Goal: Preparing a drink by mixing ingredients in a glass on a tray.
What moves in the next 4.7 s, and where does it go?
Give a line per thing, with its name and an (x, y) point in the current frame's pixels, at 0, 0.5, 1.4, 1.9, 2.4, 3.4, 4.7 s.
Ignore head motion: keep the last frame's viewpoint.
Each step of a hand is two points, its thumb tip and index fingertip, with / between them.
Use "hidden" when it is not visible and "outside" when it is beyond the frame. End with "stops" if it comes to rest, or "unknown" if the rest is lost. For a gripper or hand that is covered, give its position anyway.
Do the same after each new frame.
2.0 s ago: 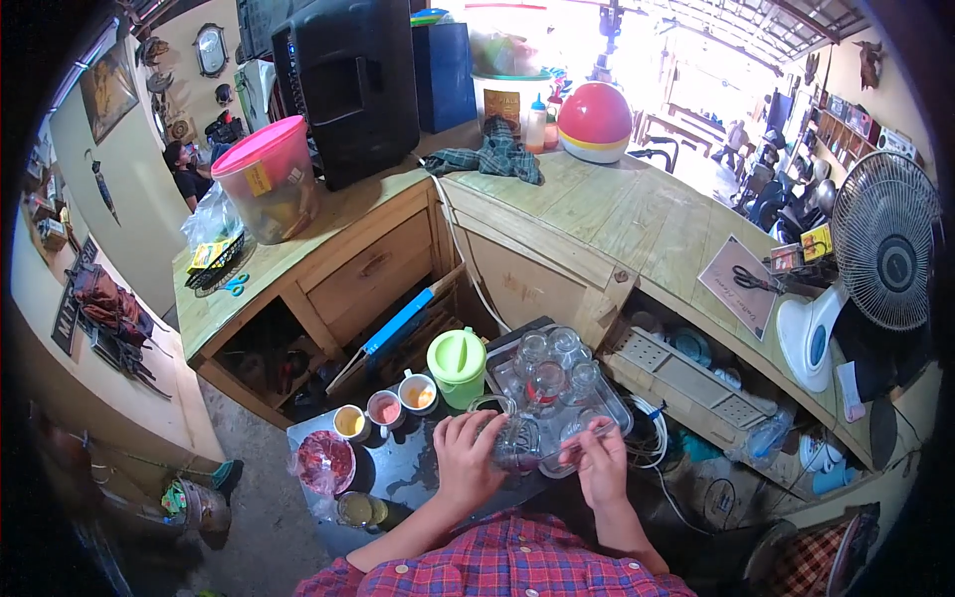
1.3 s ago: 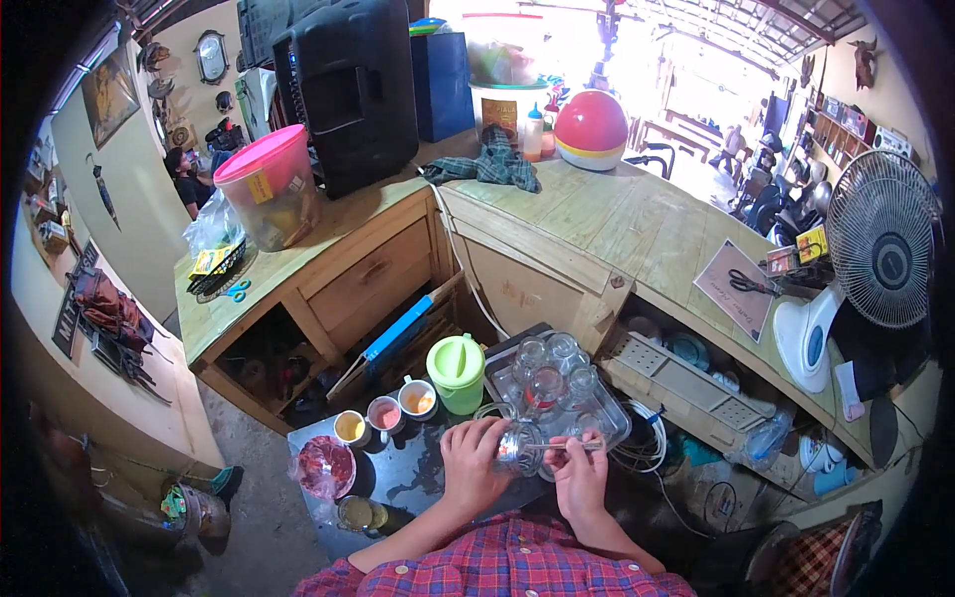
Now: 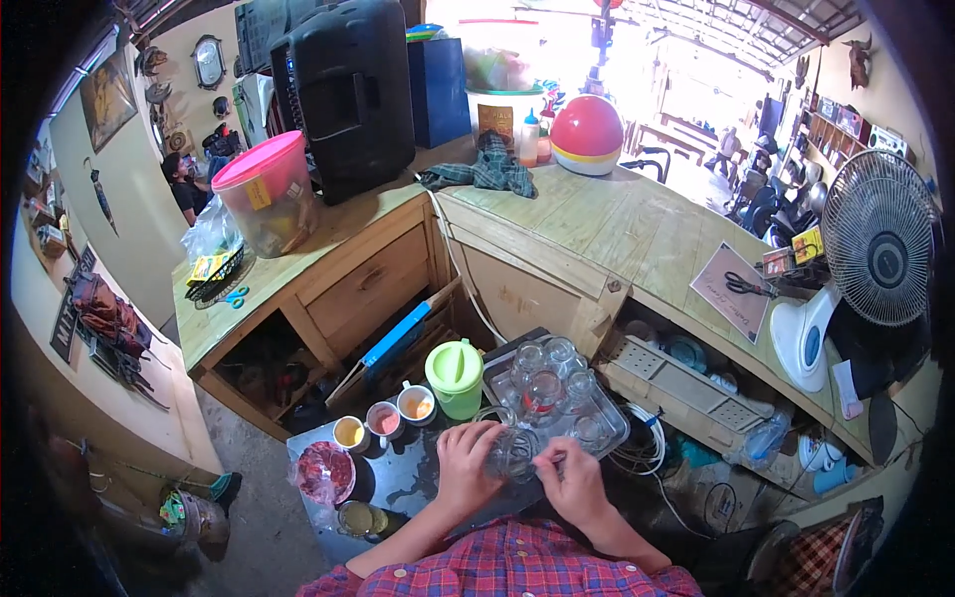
clear glass mug: (510, 451) (510, 457) (509, 470) (514, 467) (512, 448) stops
metal spoon: (543, 461) (524, 454) (528, 449) (541, 475) (573, 455) (556, 447) (574, 441)
left hand: (502, 472)/(502, 427) (522, 487)/(511, 430) (512, 510)/(523, 441) (515, 495)/(516, 432) (511, 467)/(502, 417) (506, 462)/(501, 413) (526, 472)/(491, 417)
right hand: (537, 458)/(552, 449) (532, 448)/(531, 437) (533, 450)/(534, 439) (548, 485)/(550, 474) (614, 431)/(577, 444) (600, 433)/(578, 437) (583, 445)/(576, 446)

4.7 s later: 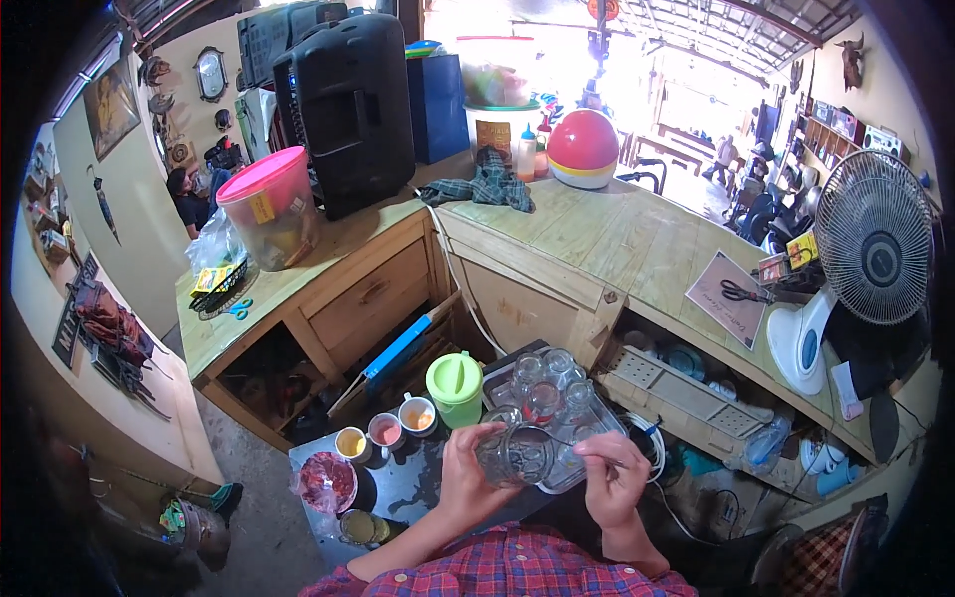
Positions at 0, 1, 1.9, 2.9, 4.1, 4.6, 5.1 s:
clear glass mug: (518, 455) (514, 485) (501, 486) (522, 463) (524, 451) (531, 457) (531, 479)
metal spoon: (570, 446) (527, 467) (527, 441) (555, 490) (559, 479) (549, 461) (574, 441)
left hand: (525, 478)/(489, 424) (510, 529)/(539, 454) (478, 536)/(539, 456) (525, 466)/(506, 415) (513, 462)/(496, 404) (534, 486)/(508, 405) (526, 528)/(544, 452)
right hand: (578, 450)/(571, 451) (530, 464)/(525, 453) (542, 447)/(529, 437) (567, 502)/(559, 485) (582, 467)/(572, 479) (561, 466)/(558, 459) (576, 438)/(576, 423)

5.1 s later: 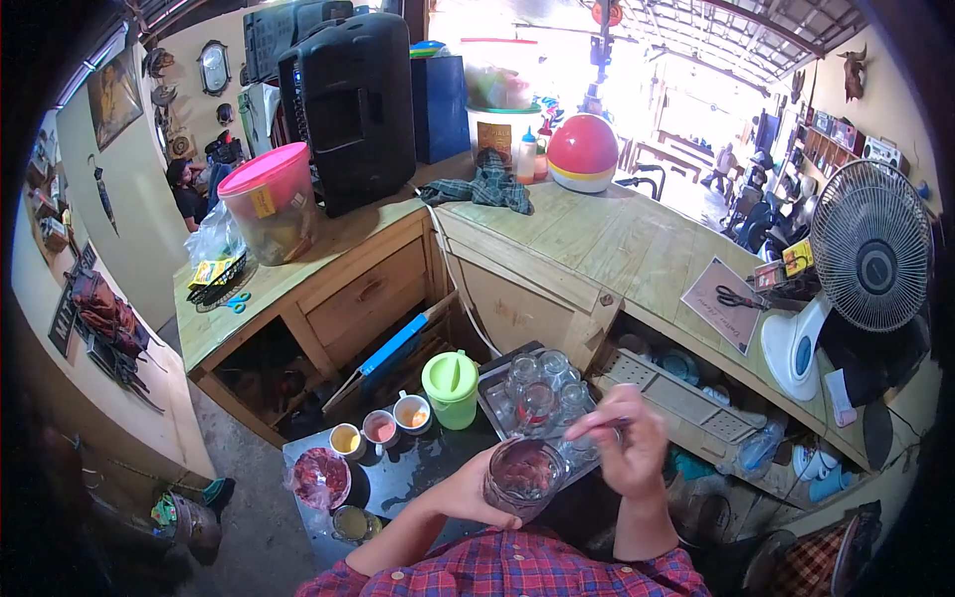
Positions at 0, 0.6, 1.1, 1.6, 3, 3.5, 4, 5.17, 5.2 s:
clear glass mug: (524, 476) (522, 471) (524, 446) (525, 442) (526, 431) (513, 442) (527, 470) (516, 437) (516, 437)
metal spoon: (567, 437) (544, 453) (582, 463) (588, 459) (568, 435) (559, 405) (556, 407) (558, 463) (557, 465)
left hand: (519, 525)/(537, 450) (519, 520)/(535, 441) (522, 478)/(515, 416) (514, 457)/(510, 411) (515, 455)/(520, 401) (515, 484)/(523, 411) (489, 517)/(559, 450) (503, 461)/(519, 402) (502, 459)/(519, 401)
right hand: (569, 434)/(569, 420) (558, 443)/(557, 430) (587, 460)/(581, 461) (638, 430)/(604, 447) (574, 426)/(590, 411) (573, 409)/(568, 397) (569, 404)/(557, 398) (596, 461)/(581, 452) (589, 459)/(570, 454)

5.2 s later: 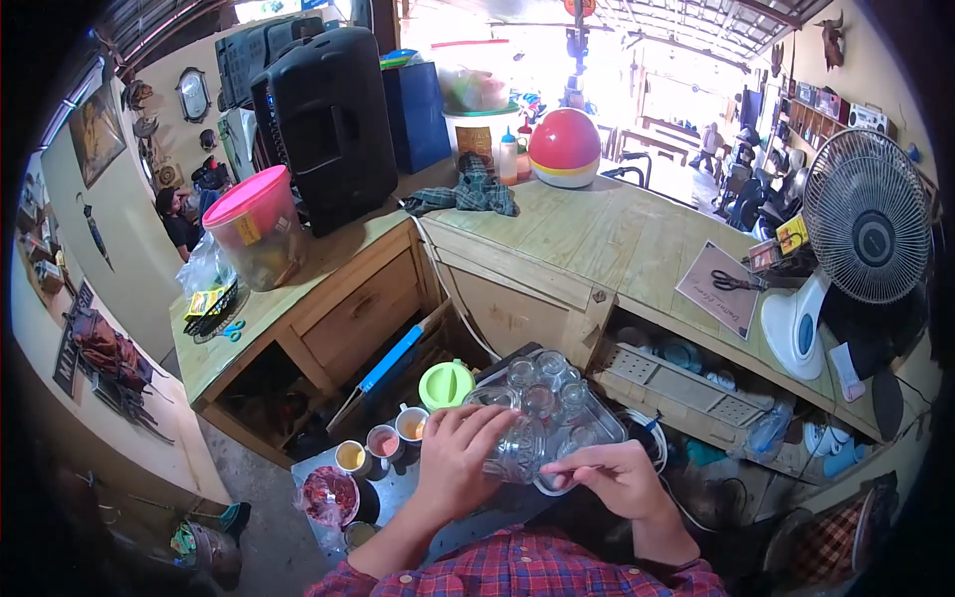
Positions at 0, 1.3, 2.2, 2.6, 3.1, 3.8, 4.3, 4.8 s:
clear glass mug: (512, 449) (479, 472) (469, 475) stops
metal spoon: (555, 475) (575, 454) (536, 463) (544, 461) (555, 458) stops
plastic bag of red syrup: (328, 496) (328, 496) (328, 496) (326, 489) (341, 454) (471, 468) (478, 468) (479, 466)
left hand: (502, 470)/(513, 412) (500, 490)/(470, 458) (363, 484)/(356, 476) (349, 493)/(333, 488) (328, 456)/(330, 445) (478, 467)/(483, 457) (489, 469)/(489, 463) (491, 469)/(488, 460)
right hand: (587, 467)/(568, 463) (628, 434)/(607, 440) (585, 435)/(567, 447) (596, 432)/(578, 444) (606, 429)/(590, 439) (614, 436)/(590, 444) (606, 438)/(582, 446) (603, 437)/(581, 447)

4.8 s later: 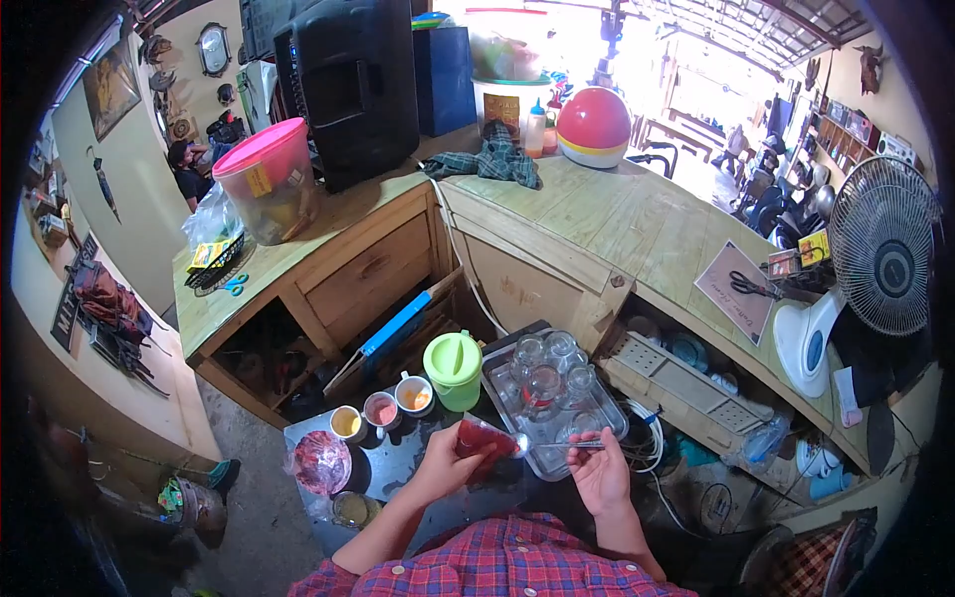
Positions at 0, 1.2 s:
plastic bag of red syrup: (482, 445) (311, 455)
left hand: (493, 449)/(491, 439) (339, 448)/(326, 446)
right hand: (611, 428)/(587, 435) (625, 426)/(610, 434)

